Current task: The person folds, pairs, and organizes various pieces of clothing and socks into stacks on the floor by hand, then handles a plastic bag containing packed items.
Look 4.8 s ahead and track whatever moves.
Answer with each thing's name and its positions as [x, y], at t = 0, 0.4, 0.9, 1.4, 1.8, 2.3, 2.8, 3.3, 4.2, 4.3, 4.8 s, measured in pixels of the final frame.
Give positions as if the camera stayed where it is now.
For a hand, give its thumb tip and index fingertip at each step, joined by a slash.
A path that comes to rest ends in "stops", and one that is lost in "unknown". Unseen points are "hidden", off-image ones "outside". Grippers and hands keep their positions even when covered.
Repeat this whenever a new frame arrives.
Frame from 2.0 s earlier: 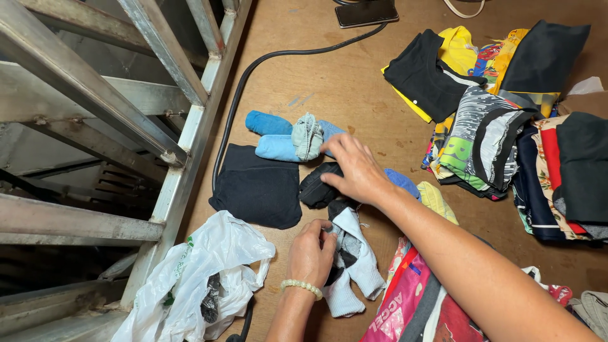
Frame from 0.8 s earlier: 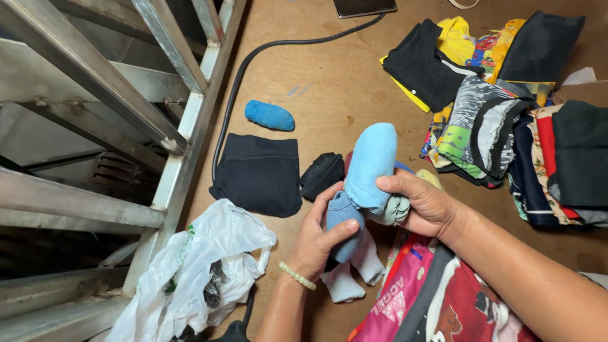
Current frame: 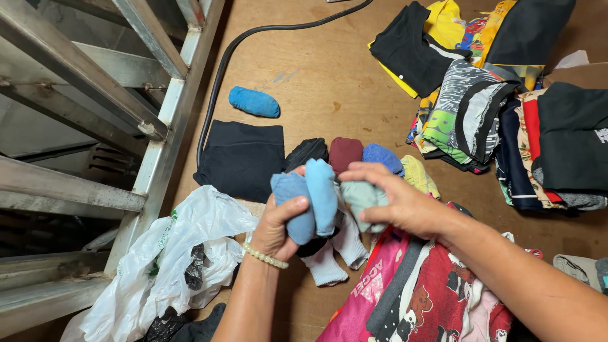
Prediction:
light blue rolled socks: [321, 196] [307, 191] [341, 199] [341, 198] [342, 197] [339, 194] [336, 198] hidden hidden hidden hidden
denim blue rolled socks: [294, 206] [279, 200] [328, 227] [329, 228] [329, 228] [328, 224] [346, 223] [355, 224] hidden hidden hidden
gray-green rolled socks: [364, 202] [373, 199] [355, 251] [355, 251] [355, 251] [355, 251] hidden hidden hidden hidden hidden
royal blue rolled socks: [382, 158] [382, 158] [382, 158] [382, 158] [381, 162] [366, 201] [358, 197] stops
pale yellow rolled socks: [419, 176] [419, 176] [419, 176] [419, 182] [407, 191] [370, 178] [379, 185] stops
gray and green patterned clothes stack: [463, 114] [463, 114] [463, 114] [463, 114] [463, 114] [463, 114] [463, 114] [463, 114] [457, 112] [460, 111] [552, 23]
left hand: [305, 199]/[310, 167] [278, 183]/[296, 164] [340, 230]/[320, 203] [339, 231]/[320, 203] [340, 232]/[322, 201] [339, 233]/[324, 202] [361, 251]/[355, 201] [375, 240]/[351, 191] [442, 126]/[406, 119] [447, 125]/[419, 125] [541, 19]/[514, 23]
right hand: [361, 219]/[343, 180] [379, 209]/[352, 169] [410, 169]/[404, 143] [404, 167]/[402, 152] [381, 179]/[391, 151] [379, 220]/[359, 184] [386, 181]/[391, 149] [420, 160]/[437, 132] [413, 161]/[448, 130] [414, 162]/[453, 131] [408, 159]/[444, 137]

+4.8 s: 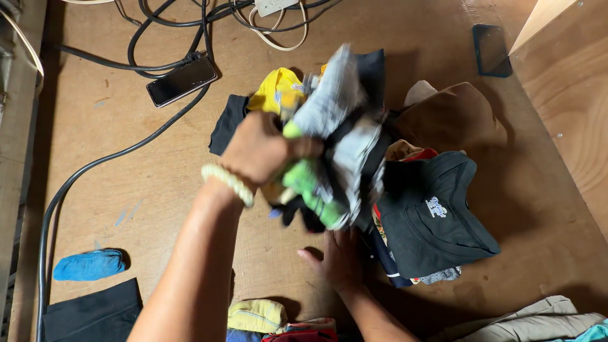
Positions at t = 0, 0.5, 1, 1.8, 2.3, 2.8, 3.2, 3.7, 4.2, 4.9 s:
gray and green patterned clothes stack: [333, 143] [352, 105] [354, 103] [354, 100] [358, 51] [276, 173] [259, 186] [285, 231] [293, 225] [286, 241]
black and orange folded clothes stack: [371, 76] [371, 76] [371, 76] [352, 162] [373, 119] [348, 233] [343, 218] [324, 237] [338, 211] [335, 208]
folded black and yellow shirts: [252, 109] [252, 109] [252, 109] [252, 109] [252, 109] [252, 109] [252, 109] [252, 109] [252, 109] [276, 118]
left hand: [315, 150]/[302, 144] [349, 137]/[342, 114] [347, 123]/[304, 123] [347, 120]/[314, 123] [334, 58]/[333, 68] [247, 191]/[272, 186] [229, 228]/[252, 218] [273, 250]/[244, 195] [318, 252]/[307, 206] [249, 144]/[236, 158]
right hand: [300, 253]/[325, 217] [304, 251]/[325, 209] [304, 250]/[325, 209] [306, 248]/[327, 209] [304, 244]/[327, 207] [309, 241]/[325, 209] [324, 238]/[332, 210] [334, 241]/[341, 215] [339, 236]/[347, 213] [339, 237]/[346, 213]

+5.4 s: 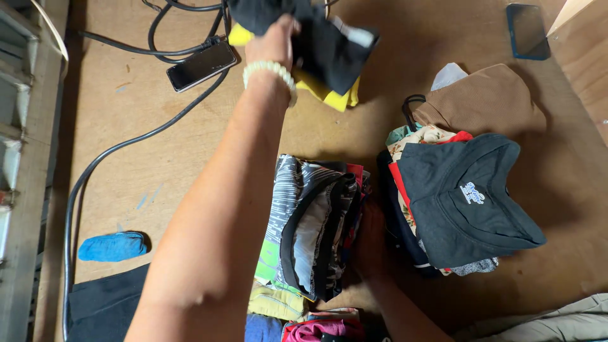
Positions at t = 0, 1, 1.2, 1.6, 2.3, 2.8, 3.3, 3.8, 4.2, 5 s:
light blue rolled socks: hidden outside outside outside outside outside outside hidden hidden [330, 223]
denim blue rolled socks: hidden outside outside outside outside [305, 216] [269, 246] stops
royal blue rolled socks: [263, 330] [263, 330] [263, 330] [263, 330] [263, 330] [263, 330] [263, 330] outside outside [332, 178]
folded black and yellow shirts: [313, 43] [305, 261] [312, 261] [284, 297] stops
left hand: [290, 23]/[293, 42] [285, 262]/[270, 259] [291, 262]/[271, 260] outside outside [309, 253]/[283, 203] [217, 328]/[158, 301] outside outside [344, 277]/[316, 231]
right hand: [358, 227]/[365, 203] [354, 230]/[358, 208] [359, 229]/[361, 211] [380, 296]/[382, 281] outside/[287, 321] [319, 282]/[338, 221] outside/[305, 329] outside outside [356, 224]/[347, 193]

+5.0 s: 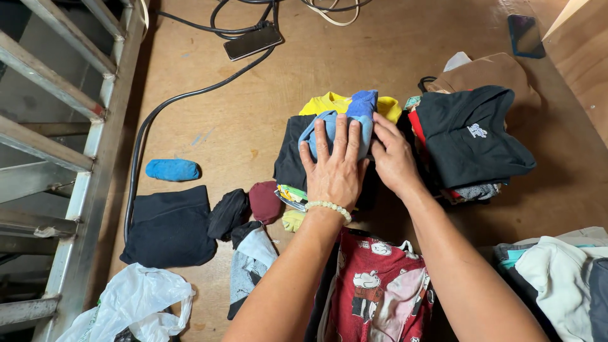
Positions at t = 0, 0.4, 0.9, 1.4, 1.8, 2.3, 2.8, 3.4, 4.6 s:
light blue rolled socks: [359, 131] [358, 130] [364, 133] [363, 141] [361, 143] [337, 180] stops
gray-green rolled socks: [284, 304] [284, 304] [284, 304] [284, 304] [284, 304] [284, 304] [284, 304] [285, 220] [342, 124]
royal blue rolled socks: [363, 104] [365, 102] [376, 101] [348, 117] [350, 118] [350, 118] [350, 118] [350, 118] hidden
pale yellow rolled socks: [294, 220] [294, 220] [294, 220] [294, 220] [294, 220] [294, 220] [292, 226] [364, 103] [370, 105]
left hand: [366, 163]/[353, 121] [375, 172]/[358, 127] [368, 176]/[355, 130] [361, 172]/[362, 136] [368, 181]/[359, 134] [265, 245]/[254, 230] [270, 329]/[284, 277] [280, 232]/[275, 204] [332, 134]/[316, 101]
right hand: [375, 139]/[372, 116] [373, 132]/[369, 108] [391, 115]/[387, 108] [371, 113]/[356, 110] [373, 127]/[381, 99] [326, 192]/[330, 174] [294, 258]/[293, 241] [358, 121]/[358, 109] [372, 112]/[377, 83]

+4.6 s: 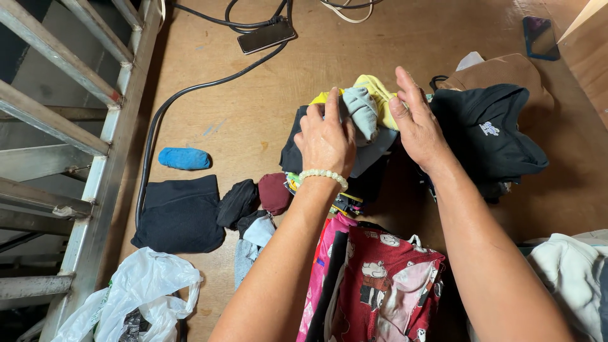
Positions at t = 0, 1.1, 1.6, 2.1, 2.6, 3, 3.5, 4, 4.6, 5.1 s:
gray-green rolled socks: [360, 114] [347, 126] [347, 126] hidden hidden hidden hidden hidden hidden hidden
pale blue and black socks: [253, 245] [268, 262] [245, 207] [389, 114] [375, 126] [366, 118] [368, 117] [361, 125] [366, 122] [359, 117]
left hand: [348, 124]/[333, 89] [285, 273]/[257, 266] [262, 237]/[248, 224] [396, 127]/[396, 81] [362, 99]/[366, 84] [361, 88]/[355, 83] [372, 102]/[348, 97] [378, 126]/[342, 101] [381, 105]/[326, 75] [309, 257]/[284, 224]
right hand: [391, 103]/[397, 74] [319, 209]/[318, 170] [358, 169]/[371, 135] [421, 138]/[432, 110] [389, 137]/[415, 102] [371, 111]/[371, 82] [386, 95]/[398, 84] [387, 112]/[377, 117] [424, 123]/[422, 105] [419, 165]/[419, 153]

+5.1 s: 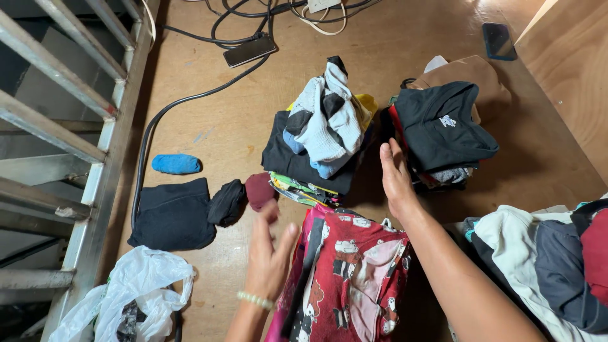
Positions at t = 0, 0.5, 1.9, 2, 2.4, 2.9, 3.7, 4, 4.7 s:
maroon rolled garment: [260, 190] [260, 190] [245, 196] [265, 203] [291, 219] [292, 214] [292, 207] [297, 207] [422, 141]
black rolled garment: [227, 202] [227, 202] [227, 191] [247, 191] [268, 211] [270, 204] [268, 197] [274, 196] [402, 98]
folded dark navy garment: [172, 216] [172, 216] [172, 216] [172, 216] [175, 207] [184, 209] [187, 151] [195, 151] [166, 76]
left hand: [295, 227]/[273, 204] [280, 279]/[274, 266] [245, 210]/[232, 209] [257, 219]/[243, 215] [198, 210]/[170, 211] [195, 215]/[141, 235] [190, 143]/[161, 142] [199, 150]/[167, 149] [194, 97]/[150, 69]
right hand: [387, 146]/[390, 140] [351, 192]/[355, 193] [287, 222]/[286, 193] [276, 211]/[277, 177] [272, 212]/[270, 188] [275, 206]/[274, 180] [276, 198]/[275, 176] [280, 200]/[280, 179] [421, 122]/[426, 89]

